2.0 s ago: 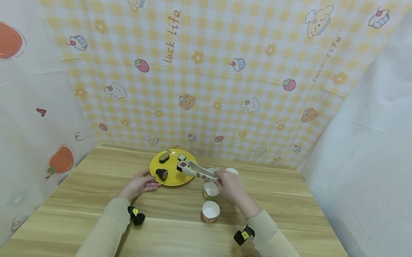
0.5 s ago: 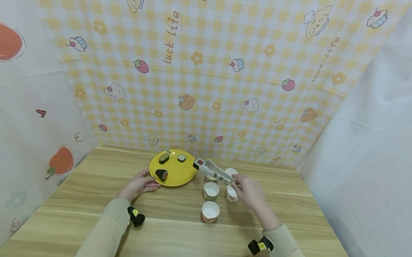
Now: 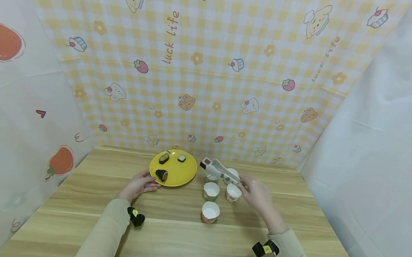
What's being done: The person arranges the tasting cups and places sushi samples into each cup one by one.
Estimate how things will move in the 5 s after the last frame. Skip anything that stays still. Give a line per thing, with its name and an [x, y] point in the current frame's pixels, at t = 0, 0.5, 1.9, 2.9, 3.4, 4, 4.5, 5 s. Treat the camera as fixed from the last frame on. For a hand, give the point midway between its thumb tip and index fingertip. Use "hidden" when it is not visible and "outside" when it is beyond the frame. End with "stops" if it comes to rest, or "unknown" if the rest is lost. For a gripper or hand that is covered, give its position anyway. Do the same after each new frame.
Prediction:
white serving tongs: [223, 172] [232, 173] [245, 176] [248, 179] stops
square sushi roll with red center: [205, 163] [214, 162] [229, 165] [232, 169] [232, 170] [231, 171] stops
right hand: [236, 183] [244, 183] [259, 188] [262, 191] stops

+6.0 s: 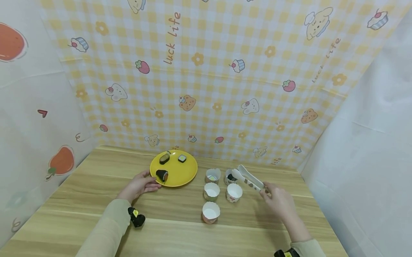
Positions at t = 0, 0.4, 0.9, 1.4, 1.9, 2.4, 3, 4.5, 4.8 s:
white serving tongs: [248, 178] [247, 178] [245, 177] [240, 175] [234, 173] [227, 172] [217, 171] [193, 173] [190, 173]
right hand: [260, 189] [259, 189] [257, 187] [251, 185] [246, 183] [240, 181] [229, 179] [204, 181] [201, 180]

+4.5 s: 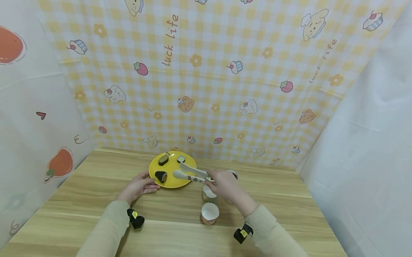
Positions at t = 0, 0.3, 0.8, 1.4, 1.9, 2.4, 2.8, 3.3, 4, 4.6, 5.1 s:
white serving tongs: [192, 173] [189, 174] [183, 176] [180, 176] [179, 176] [176, 176] [175, 176] [174, 174] [175, 174] [177, 173] [179, 172]
right hand: [202, 182] [200, 181] [196, 184] [193, 185] [190, 185] [187, 185] [187, 184] [186, 181] [187, 182] [188, 182] [191, 182]

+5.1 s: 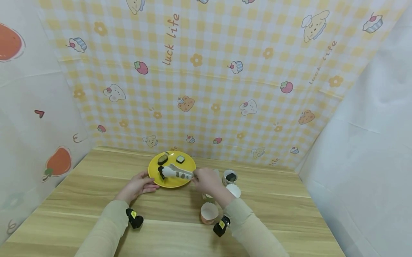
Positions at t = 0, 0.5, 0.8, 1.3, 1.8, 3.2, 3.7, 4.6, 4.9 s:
white serving tongs: [178, 172] [181, 172] [184, 171] [190, 171] [197, 172] [217, 177] [223, 183] [227, 188] [226, 189]
cone-shaped sushi hand roll: [162, 172] [164, 171] [167, 170] [172, 169] [178, 168] [198, 171] [204, 175] [206, 180] [207, 183]
right hand: [191, 182] [193, 182] [195, 181] [202, 182] [210, 182] [231, 189] [237, 193] [242, 200] [241, 201]

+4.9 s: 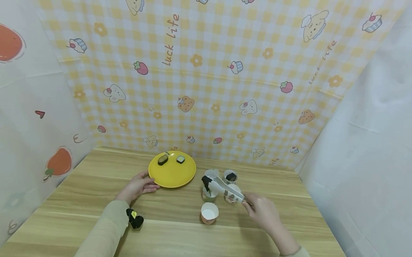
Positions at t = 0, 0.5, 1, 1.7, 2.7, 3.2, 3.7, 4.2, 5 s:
white serving tongs: [227, 189] [226, 192] [227, 193] [228, 193] [226, 191] [224, 185] [222, 181] [218, 176] [211, 168]
right hand: [241, 201] [241, 203] [241, 204] [242, 204] [240, 201] [237, 196] [234, 191] [229, 185] [222, 179]

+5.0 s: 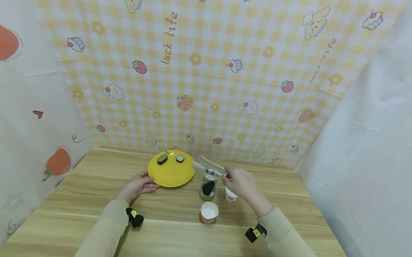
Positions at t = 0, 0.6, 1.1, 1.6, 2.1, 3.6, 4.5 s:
white serving tongs: [210, 167] [204, 161] [198, 160] [195, 158] [192, 158] [189, 160] [187, 161]
right hand: [221, 178] [214, 169] [209, 166] [205, 163] [202, 165] [198, 168] [197, 171]

